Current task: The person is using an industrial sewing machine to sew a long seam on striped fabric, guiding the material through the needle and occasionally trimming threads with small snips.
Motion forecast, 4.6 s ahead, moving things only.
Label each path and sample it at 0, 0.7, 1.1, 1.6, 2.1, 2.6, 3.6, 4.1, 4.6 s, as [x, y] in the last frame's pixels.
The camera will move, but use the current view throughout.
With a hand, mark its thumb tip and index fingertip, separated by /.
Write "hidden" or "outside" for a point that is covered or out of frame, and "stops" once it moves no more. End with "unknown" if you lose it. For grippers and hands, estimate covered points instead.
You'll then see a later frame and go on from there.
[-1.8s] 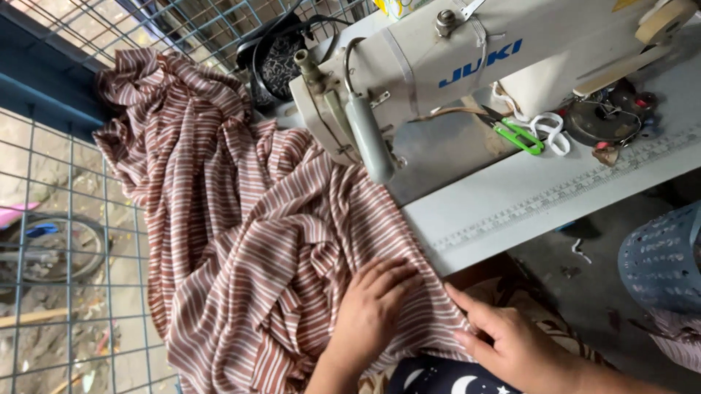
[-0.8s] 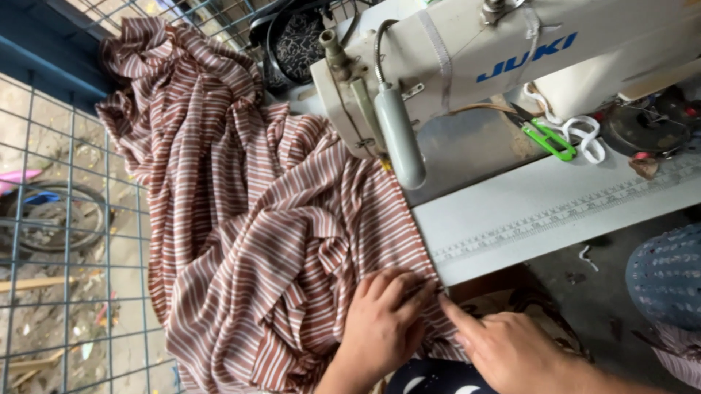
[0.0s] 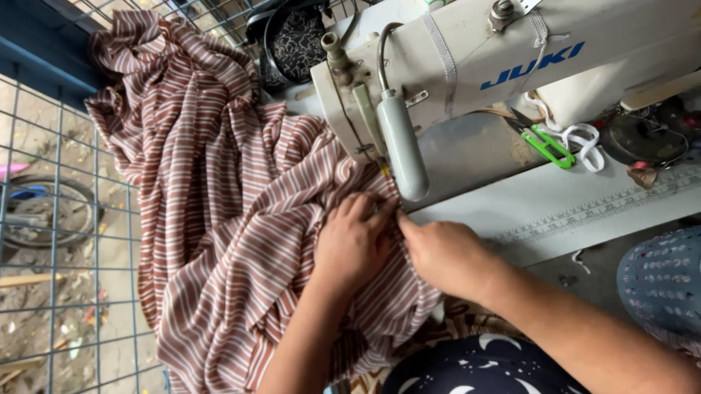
brown and white striped fabric: [252, 213] [262, 222] [258, 220] [254, 217] [267, 195] [262, 190] [250, 205] [246, 213] [259, 238]
left hand: [385, 240]/[395, 203] [430, 292]/[431, 259] [425, 306]/[427, 285] [424, 304]/[427, 279] [421, 283]/[427, 258] [420, 285]/[429, 260] [408, 283]/[413, 250] [363, 208]/[360, 167] [260, 116]/[266, 115]
right hand: [409, 242]/[396, 222] [474, 335]/[464, 292] [454, 349]/[437, 297] [458, 336]/[438, 297] [552, 211]/[570, 174] outside [429, 309]/[421, 281] [407, 255]/[397, 230] [410, 236]/[420, 237]

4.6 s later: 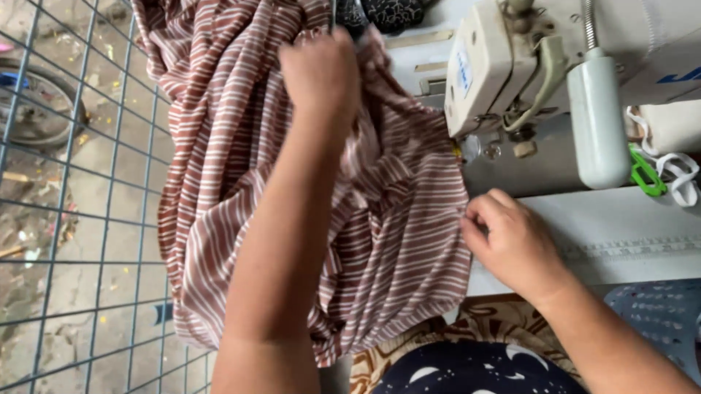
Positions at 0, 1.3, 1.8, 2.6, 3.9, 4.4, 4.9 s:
brown and white striped fabric: [301, 186] [303, 186] [311, 176] [301, 159] [285, 144] [279, 167] [289, 171]
left hand: [336, 49]/[340, 51] [474, 336]/[484, 304] [476, 329]/[494, 286] [437, 221]/[458, 182] [292, 76]/[298, 64] [440, 295]/[438, 295] [424, 298]/[432, 307]
right hand: [463, 222]/[473, 225] [502, 362]/[489, 313] [504, 355]/[482, 307] [467, 236]/[454, 204] [470, 222]/[453, 197] [461, 220]/[449, 197] [461, 215]/[449, 211]

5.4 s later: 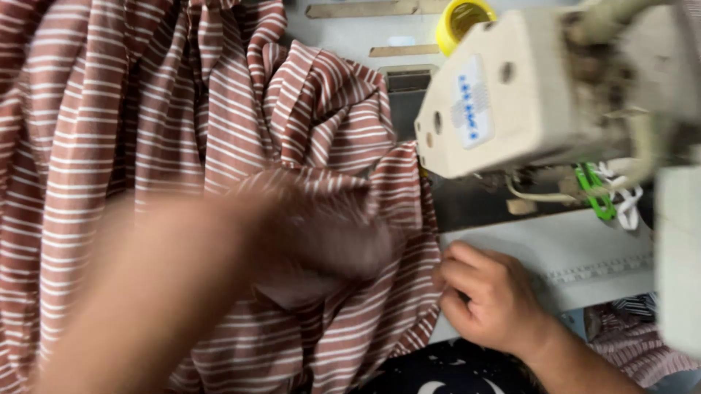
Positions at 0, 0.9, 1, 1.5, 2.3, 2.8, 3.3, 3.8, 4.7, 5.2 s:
brown and white striped fabric: [219, 186] [266, 275] [266, 274] [327, 308] [297, 260] [269, 254] [253, 242] [236, 235] [235, 238] [282, 260]
left hand: [395, 202]/[422, 150] outside outside outside outside/[503, 377] outside/[497, 383] [458, 370]/[475, 329] [414, 285]/[443, 242] outside [500, 366]/[487, 327]
right hand: [448, 282]/[441, 283] outside/[475, 375] outside/[460, 353] [450, 388]/[455, 383] outside/[481, 360] outside/[450, 353] [460, 365]/[447, 311] [449, 291]/[431, 245] outside/[414, 383] outside/[505, 349]

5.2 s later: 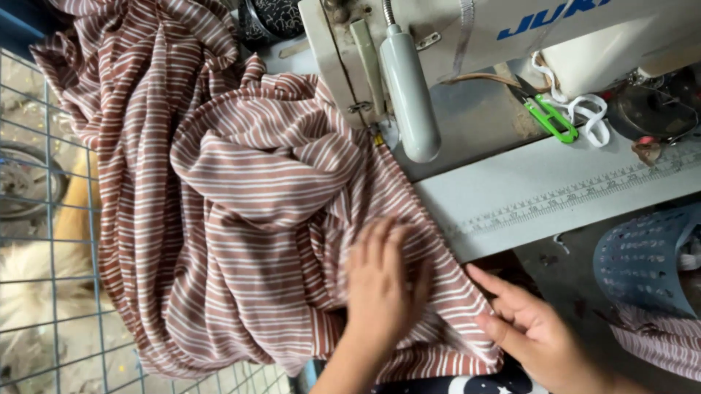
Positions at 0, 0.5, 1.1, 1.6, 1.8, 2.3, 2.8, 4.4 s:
brown and white striped fabric: [252, 197] [237, 198] [233, 196] [229, 192] [224, 195] [227, 187] [224, 196] [261, 244]
left hand: [430, 259]/[409, 227] [395, 280]/[413, 261] [407, 289]/[415, 262] [388, 247]/[399, 210] [372, 229]/[388, 193] [386, 227]/[389, 208] [389, 255]/[387, 207] unknown
right hand: [481, 323]/[473, 268] [436, 336]/[427, 270] [444, 320]/[421, 271] [424, 250]/[405, 221] [411, 233]/[394, 206] [418, 265]/[397, 214] [431, 281]/[410, 229] [429, 300]/[417, 260]

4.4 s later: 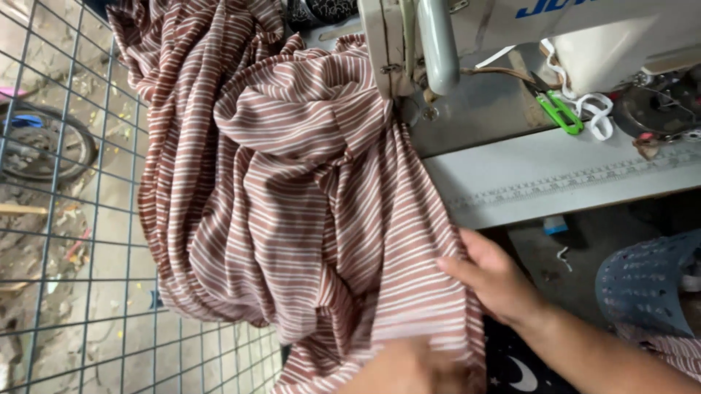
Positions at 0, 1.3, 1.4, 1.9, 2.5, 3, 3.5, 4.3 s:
brown and white striped fabric: [290, 192] [282, 147] [278, 145] [277, 153] [279, 145] [275, 130] [272, 132] [270, 144]
right hand: [438, 258]/[429, 227] [448, 329]/[443, 257] [447, 329]/[443, 256] [443, 324]/[436, 259] [436, 273]/[431, 218] [445, 235]/[434, 218] [443, 235]/[429, 218] [426, 207]/[411, 182]

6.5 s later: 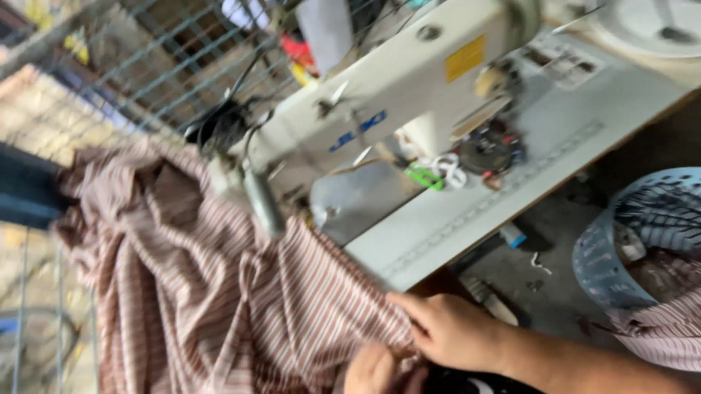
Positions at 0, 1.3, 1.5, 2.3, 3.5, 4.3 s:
brown and white striped fabric: [219, 279] [194, 283] [196, 281] [192, 276] [189, 279] [189, 284]
left hand: [423, 362]/[409, 352] [340, 311]/[336, 287] [336, 302]/[329, 275] [331, 295]/[328, 281] [311, 291]/[322, 264] [319, 289]/[323, 278]
right hand: [412, 328]/[386, 296] [380, 335]/[357, 300] [369, 319]/[349, 288] [371, 319]/[352, 289] [338, 269]/[341, 269] [342, 277]/[330, 264]

